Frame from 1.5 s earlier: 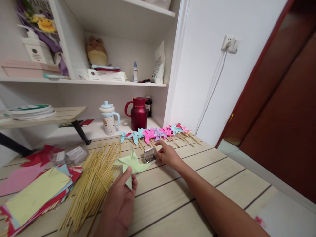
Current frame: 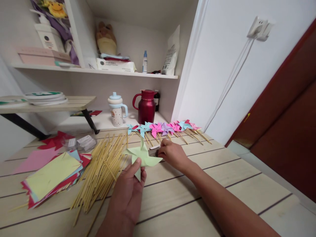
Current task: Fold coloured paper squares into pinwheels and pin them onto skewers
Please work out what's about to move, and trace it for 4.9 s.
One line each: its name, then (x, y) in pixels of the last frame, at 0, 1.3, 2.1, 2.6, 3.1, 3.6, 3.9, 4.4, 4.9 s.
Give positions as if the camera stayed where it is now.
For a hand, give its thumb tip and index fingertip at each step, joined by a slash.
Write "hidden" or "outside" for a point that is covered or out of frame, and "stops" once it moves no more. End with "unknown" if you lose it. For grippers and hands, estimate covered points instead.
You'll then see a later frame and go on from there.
light green paper pinwheel: (141, 157) (138, 154) (135, 155) (134, 155) (134, 156) (138, 156) stops
metal thumbtack: hidden hidden (151, 181) (151, 181) hidden hidden hidden (163, 148) (154, 164)
left hand: (141, 161)/(137, 157) (138, 159)/(133, 154) (135, 159)/(131, 155) (134, 159)/(130, 157) (135, 159)/(131, 158) (137, 159)/(133, 158) (138, 159)/(134, 159) (137, 159)/(136, 157) (142, 156)/(141, 155)
right hand: (160, 155)/(159, 157) (159, 155)/(158, 160) (156, 168)/(153, 170) (152, 169)/(151, 171) (154, 184)/(151, 178) (153, 183)/(152, 184) (151, 183)/(151, 185) (163, 150)/(164, 151) (154, 163)/(155, 163)

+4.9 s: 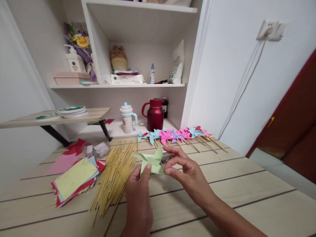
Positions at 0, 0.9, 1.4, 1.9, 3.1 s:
light green paper pinwheel: (151, 163) (160, 163) (162, 163) (162, 164) (163, 168)
left hand: (152, 164)/(151, 162) (155, 167)/(154, 164) (159, 169)/(158, 167) (160, 169)/(158, 168) (158, 172)/(160, 172)

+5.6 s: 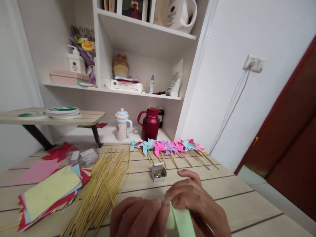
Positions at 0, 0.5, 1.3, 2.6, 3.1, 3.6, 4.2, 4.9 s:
light green paper pinwheel: (178, 220) (175, 215) (164, 189) (176, 215) (177, 219) (165, 194) (166, 189) (165, 186)
right hand: (181, 207)/(177, 213) (181, 202)/(172, 206) (165, 189)/(166, 179) (183, 208)/(175, 209) (184, 219)/(178, 212) (166, 188)/(168, 192) (165, 189)/(166, 178) (168, 185)/(170, 185)

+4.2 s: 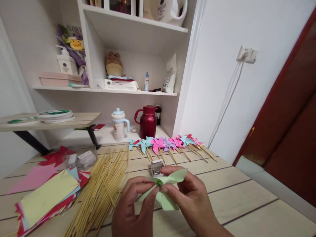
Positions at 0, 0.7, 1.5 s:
left hand: (154, 187)/(155, 190) (154, 186)/(152, 178) (153, 186)/(150, 187)
right hand: (162, 186)/(163, 175) (164, 182)/(167, 182) (162, 185)/(163, 184)

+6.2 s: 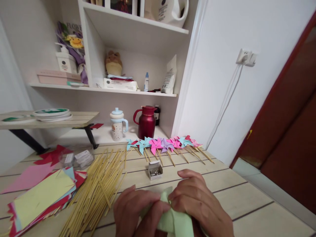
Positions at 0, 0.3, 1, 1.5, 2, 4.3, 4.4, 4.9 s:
light green paper pinwheel: (171, 212) (166, 196) (153, 183) (158, 185) (160, 180) (176, 218) (175, 215) (163, 180)
right hand: (178, 210)/(173, 212) (166, 191)/(168, 184) (156, 186)/(156, 176) (162, 185)/(163, 187) (162, 182)/(165, 179) (181, 212)/(171, 209) (178, 205)/(171, 208) (161, 178)/(167, 178)

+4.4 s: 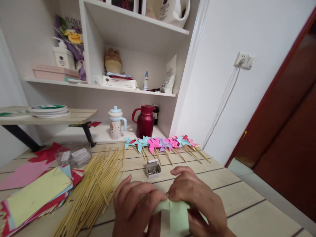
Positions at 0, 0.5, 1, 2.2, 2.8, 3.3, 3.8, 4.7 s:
light green paper pinwheel: (174, 212) (161, 178) (159, 188) (156, 189) (155, 188) (153, 187) (141, 184) (138, 182)
metal thumbtack: hidden hidden hidden (155, 190) (154, 191) (152, 190) (140, 188) (138, 188)
left hand: (154, 202)/(164, 200) (156, 190)/(149, 174) (152, 183)/(154, 191) (154, 189)/(152, 185) (151, 185)/(148, 183) (150, 185)/(147, 184) (143, 184)/(139, 187) (137, 186)/(137, 183)
right hand: (177, 202)/(170, 204) (159, 176)/(165, 176) (158, 190)/(162, 185) (156, 190)/(159, 188) (157, 192)/(156, 184) (153, 191)/(152, 173) (146, 188)/(148, 159) (148, 186)/(143, 182)

